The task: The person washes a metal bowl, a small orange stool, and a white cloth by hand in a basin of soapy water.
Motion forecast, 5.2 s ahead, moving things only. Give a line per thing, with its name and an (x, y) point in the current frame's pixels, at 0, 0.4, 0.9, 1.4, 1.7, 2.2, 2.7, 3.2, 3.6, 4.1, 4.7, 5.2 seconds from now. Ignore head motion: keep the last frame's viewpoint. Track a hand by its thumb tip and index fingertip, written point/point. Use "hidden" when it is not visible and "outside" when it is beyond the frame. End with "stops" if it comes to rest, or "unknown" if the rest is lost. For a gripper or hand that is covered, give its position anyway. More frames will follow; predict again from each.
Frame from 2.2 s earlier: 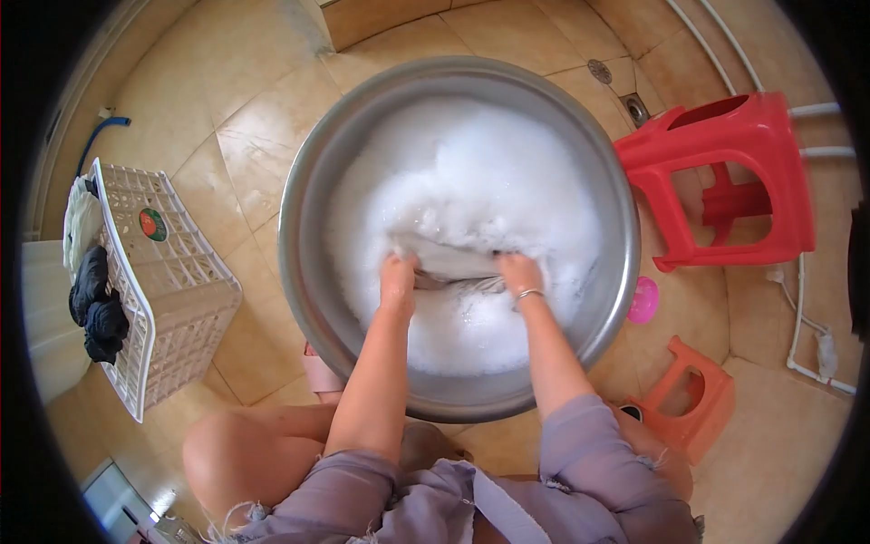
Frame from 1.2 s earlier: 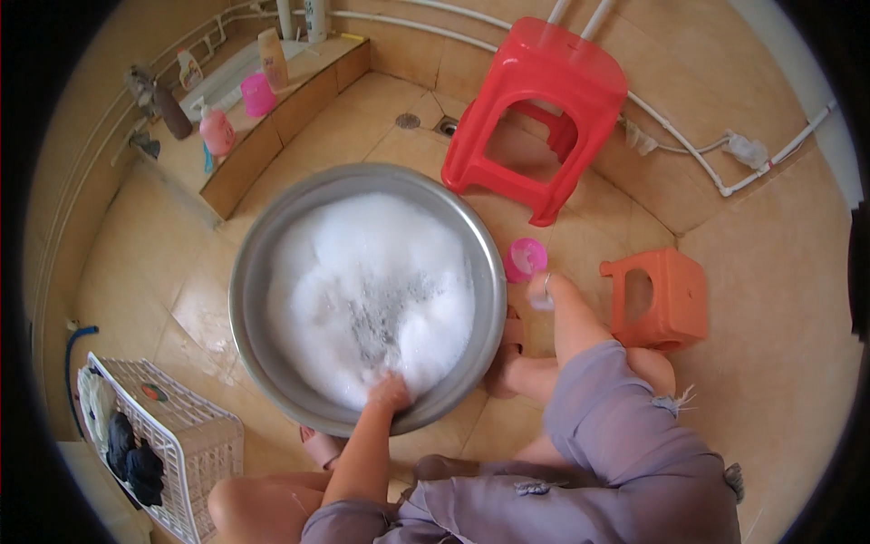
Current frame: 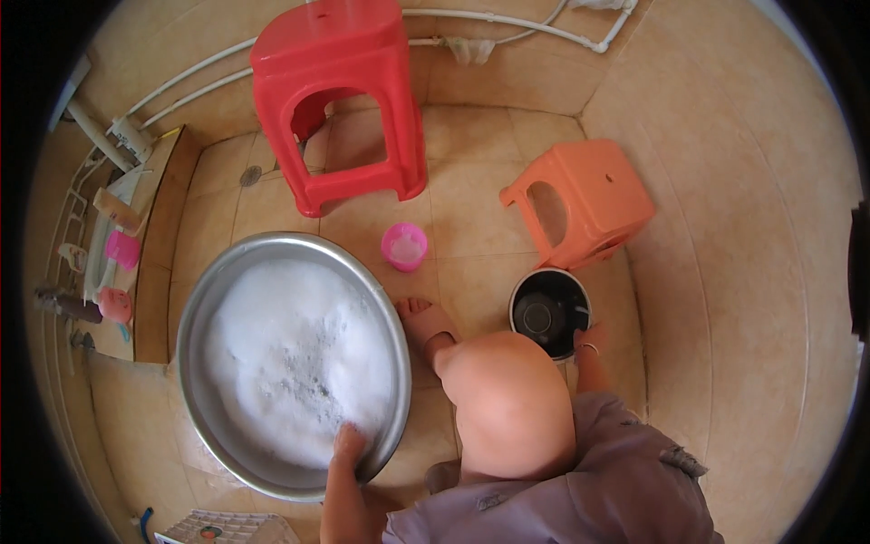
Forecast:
white cloth: hidden hidden hidden (350, 360) (367, 345) (274, 394) (363, 336) (262, 380) (347, 343) (295, 382) (351, 385) (359, 396)
metal bowl with dark interior: (551, 313) (541, 292) (285, 308) (255, 416) (279, 405) (279, 413) (276, 397) (261, 391) (271, 391) (287, 411) (265, 375) (276, 382)
left hand: (357, 432)/(356, 429) (364, 426)/(362, 423) (350, 375)/(312, 349) (257, 420)/(272, 422) (266, 424)/(279, 419) (273, 430)/(288, 425) (266, 414)/(277, 409) (257, 405)/(284, 407) (272, 396)/(291, 409) (291, 398)/(293, 408) (259, 422)/(265, 404) (265, 420)/(278, 403)
right hand: (580, 328)/(593, 326) (579, 310)/(584, 304) (336, 228)/(333, 217) (358, 389)/(358, 368) (371, 359)/(372, 356) (290, 418)/(276, 401) (365, 323)/(369, 318) (278, 406)/(264, 392) (311, 345)/(318, 344) (286, 381)/(277, 371) (321, 331)/(308, 338) (330, 349)/(321, 352)

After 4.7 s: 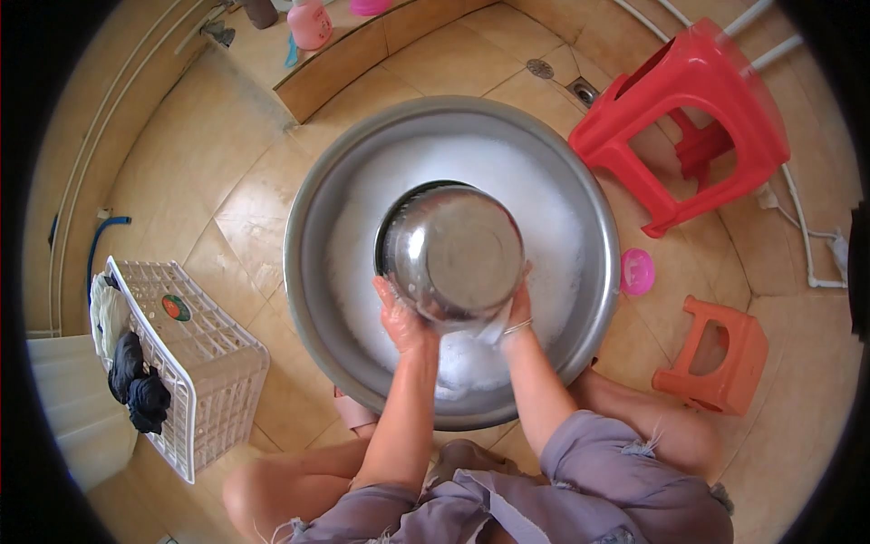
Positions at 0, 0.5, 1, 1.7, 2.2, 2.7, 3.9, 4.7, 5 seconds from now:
white cloth: (489, 326) (472, 335) (498, 276) (407, 275) (509, 295) (505, 262) (502, 274) (462, 341) (458, 292)
metal bowl with dark interior: (451, 254) (445, 265) (419, 285) (422, 276) (475, 271) (445, 281) (452, 297) (461, 291) (461, 290)
left hand: (374, 281)/(395, 268) (381, 283)/(407, 277) (358, 286)/(377, 290) (371, 281)/(388, 294) (455, 284)/(448, 300) (484, 335)/(475, 330) (411, 292)/(405, 299) (431, 287)/(426, 310) (428, 294)/(422, 307)
right hand: (518, 261)/(489, 249) (495, 276)/(477, 266) (489, 287)/(502, 277) (387, 303)/(381, 281) (500, 245)/(483, 250) (502, 266)/(505, 259) (482, 299)/(484, 277) (423, 314)/(426, 310) (456, 252)/(434, 259)

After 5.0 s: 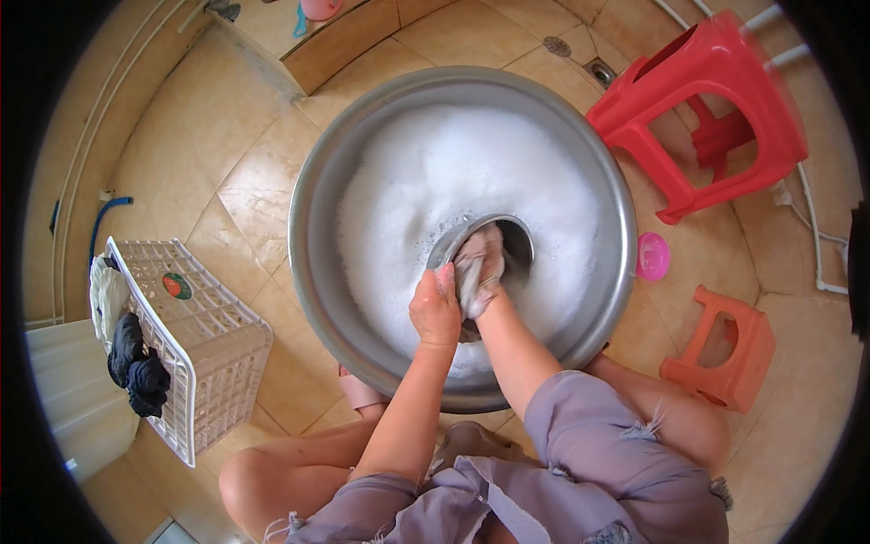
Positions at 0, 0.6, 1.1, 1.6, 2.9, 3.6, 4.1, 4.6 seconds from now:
white cloth: (477, 267) (504, 260) (489, 284) (471, 310) stops
metal bowl with dark interior: (480, 265) (493, 264) (501, 258) (437, 265) (674, 426) (647, 455) stops
small orange plastic stool: (722, 348) (722, 348) (722, 348) (722, 348) (722, 348) (725, 355) (737, 360) (777, 186)
left hand: (446, 267)/(439, 281) (451, 279)/(449, 278) (470, 280)/(475, 286) (450, 279)/(441, 292) (468, 379)/(455, 357) (467, 362)/(453, 348) (490, 370)/(471, 362) (497, 218)/(494, 190)
right hand: (475, 226)/(452, 231) (495, 275)/(492, 260) (483, 258)/(482, 232) (533, 237)/(540, 210) (659, 428)/(666, 424) (707, 401)/(695, 401) (754, 403)/(751, 384) (832, 328)/(828, 293)

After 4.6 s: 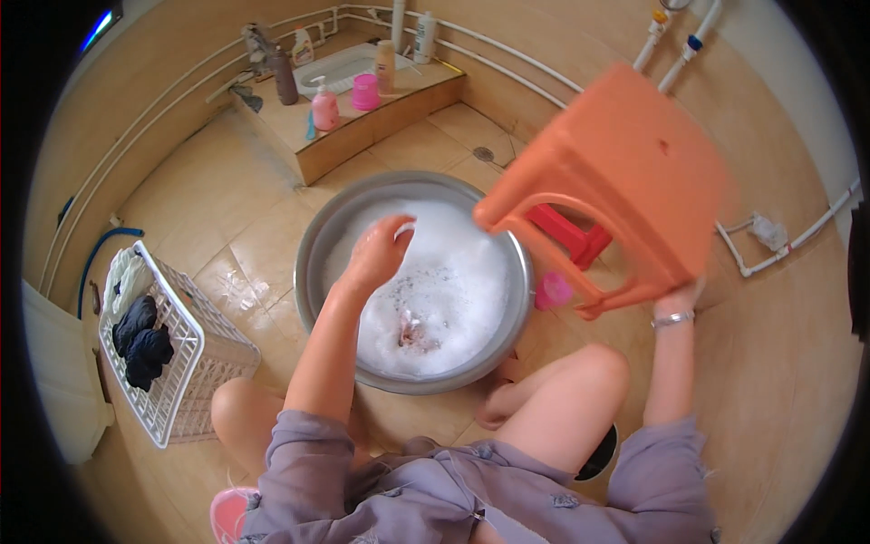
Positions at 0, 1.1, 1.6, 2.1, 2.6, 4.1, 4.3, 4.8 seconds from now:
white cloth: (412, 330) (424, 352) (393, 287) (430, 237) (401, 211) (423, 235) (435, 214) (425, 242)
small orange plastic stool: (612, 190) (420, 257) (431, 250) (421, 258) (417, 258) stops
left hand: (410, 231)/(409, 222) (374, 239)/(362, 245) (382, 231)/(373, 239) (373, 242)/(365, 246) (363, 251)/(365, 254) (410, 257)/(397, 231) (418, 266)/(406, 239) (398, 280)/(398, 268)
right hand: (693, 248)/(678, 230) (434, 366)/(445, 361) (423, 307)/(417, 302) (478, 209)/(461, 209) (406, 234)/(406, 213) (431, 256)/(440, 234) (432, 224)/(440, 211) (427, 260)/(421, 246)

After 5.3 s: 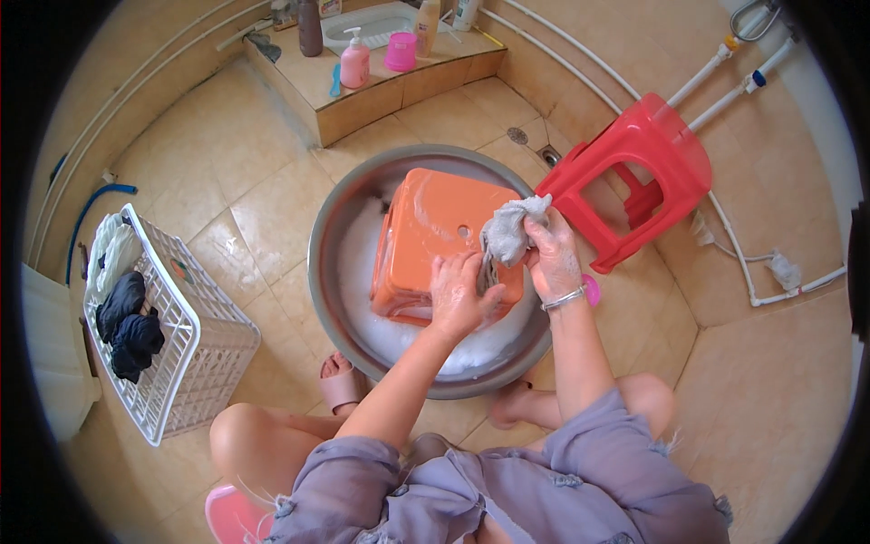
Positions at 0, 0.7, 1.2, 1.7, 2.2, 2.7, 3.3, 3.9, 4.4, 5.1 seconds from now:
white cloth: (508, 231) (513, 249) (485, 255) (469, 259) (454, 232) (451, 248) (434, 240) (447, 252) (432, 243) (428, 246)
small orange plastic stool: (449, 245) (449, 245) (449, 245) (449, 245) (449, 245) (449, 245) (453, 245) (438, 249) (439, 249) (434, 266)
left hand: (496, 287)/(482, 260) (443, 279)/(440, 255) (465, 262)/(469, 240) (430, 244)/(430, 217) (440, 224)/(423, 195) (428, 267)/(401, 238) (407, 243)/(399, 236) (428, 253)/(398, 236) (412, 210)/(407, 204) (435, 253)/(412, 243)
right hand: (531, 215)/(526, 202) (573, 232)/(561, 225) (514, 245)/(501, 230) (499, 242)/(513, 228) (441, 208)/(446, 178) (445, 255)/(449, 222) (399, 215)/(399, 188) (456, 263)/(468, 229) (421, 250)/(418, 215) (429, 232)/(429, 198)

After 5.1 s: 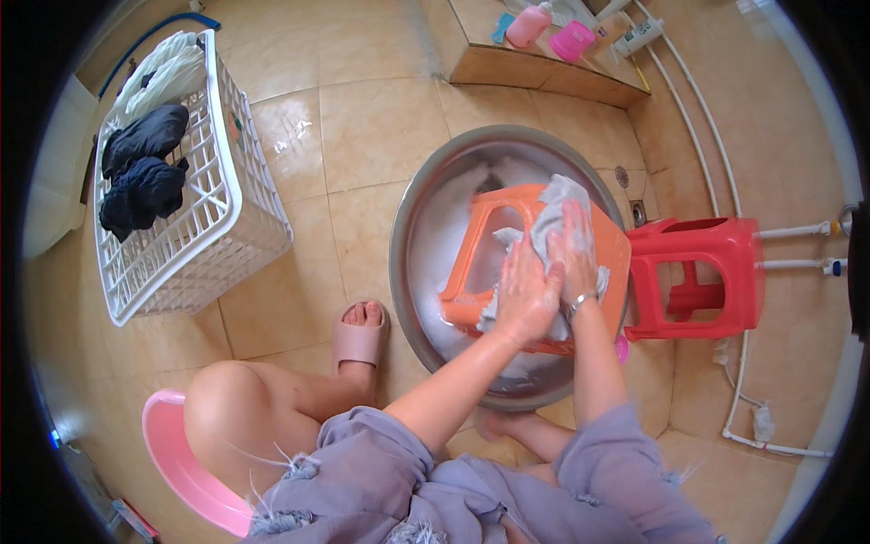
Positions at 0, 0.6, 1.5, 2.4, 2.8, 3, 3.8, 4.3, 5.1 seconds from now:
white cloth: (548, 252) (610, 281) (626, 288) (634, 264) (624, 254) (610, 248) (589, 238) (571, 271) (575, 223)
small orange plastic stool: (530, 268) (564, 263) (571, 278) (603, 277) stops
left hand: (561, 266)/(533, 238) (632, 301)/(619, 250) (643, 267)/(636, 245) (580, 261)/(565, 276) (580, 266)/(565, 280) (578, 266)/(564, 279) (576, 271)/(555, 272) (580, 308)/(559, 286) (584, 304)/(560, 289)
right hand: (553, 237)/(568, 204) (626, 285)/(634, 268) (635, 302)/(649, 277) (641, 249)/(645, 226) (603, 221)/(602, 211) (598, 239)/(595, 232) (588, 242)/(596, 233) (567, 274)/(569, 266) (564, 230)/(574, 224)

